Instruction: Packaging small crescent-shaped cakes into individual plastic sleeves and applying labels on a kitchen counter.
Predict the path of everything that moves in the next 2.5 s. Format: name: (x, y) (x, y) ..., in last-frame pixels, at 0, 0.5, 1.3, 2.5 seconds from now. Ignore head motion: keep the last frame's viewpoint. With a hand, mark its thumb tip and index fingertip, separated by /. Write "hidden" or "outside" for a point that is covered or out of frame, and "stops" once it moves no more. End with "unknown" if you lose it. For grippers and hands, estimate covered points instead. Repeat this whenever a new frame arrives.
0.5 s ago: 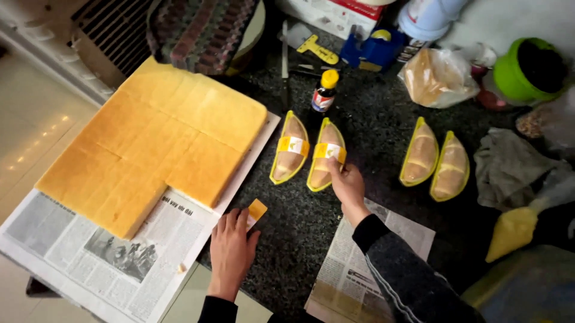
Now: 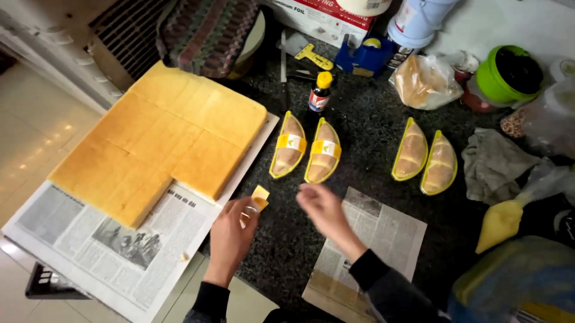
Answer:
yellow and white label sleeve: (256, 201) (290, 216) (326, 228) (278, 187)
crescent cake in yellow-rimmed plastic case: (410, 151) (410, 151) (410, 151) (401, 139)
left hand: (255, 216)/(252, 201) (289, 233)/(277, 208) (346, 272)/(317, 191) (288, 196)/(255, 161)
right hand: (306, 193)/(307, 184) (289, 229)/(290, 206) (332, 208)/(323, 213) (391, 140)/(406, 150)

